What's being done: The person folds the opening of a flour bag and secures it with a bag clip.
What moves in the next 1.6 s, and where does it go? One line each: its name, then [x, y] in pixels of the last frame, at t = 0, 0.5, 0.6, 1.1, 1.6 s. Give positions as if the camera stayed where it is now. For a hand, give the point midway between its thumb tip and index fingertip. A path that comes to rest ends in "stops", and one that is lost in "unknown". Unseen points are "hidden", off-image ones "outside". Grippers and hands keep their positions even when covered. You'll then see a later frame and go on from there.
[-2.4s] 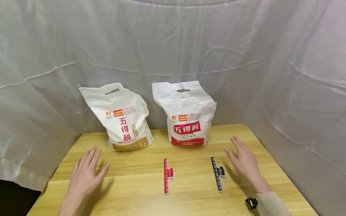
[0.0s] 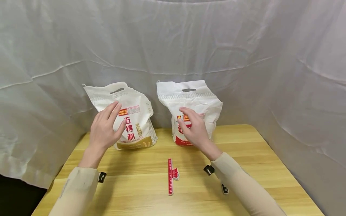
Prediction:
left hand: [124, 112] [126, 102] [127, 101] [132, 95] [131, 90]
right hand: [180, 114] [170, 111] [167, 111] [159, 108] [154, 105]

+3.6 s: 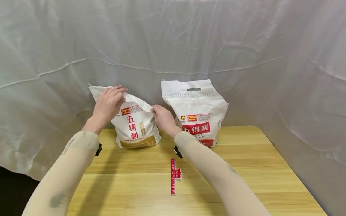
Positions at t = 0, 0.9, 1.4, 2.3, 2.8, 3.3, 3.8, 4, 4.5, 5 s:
right hand: [152, 110] [149, 106] [149, 107] [152, 110] [152, 109] [154, 107] [157, 114] [160, 118] [166, 130] [172, 141]

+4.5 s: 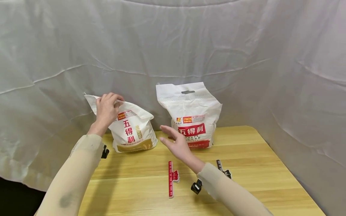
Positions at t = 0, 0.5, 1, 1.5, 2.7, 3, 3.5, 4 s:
right hand: [162, 132] [168, 143] [176, 156] [175, 170] [176, 175] [175, 174] [176, 173] [177, 169]

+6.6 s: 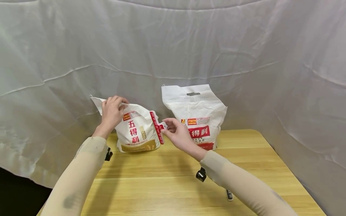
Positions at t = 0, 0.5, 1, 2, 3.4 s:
red bag clip: [158, 127] [155, 122] [153, 117] [145, 107] [141, 108]
right hand: [163, 126] [159, 121] [157, 115] [148, 105] [144, 105]

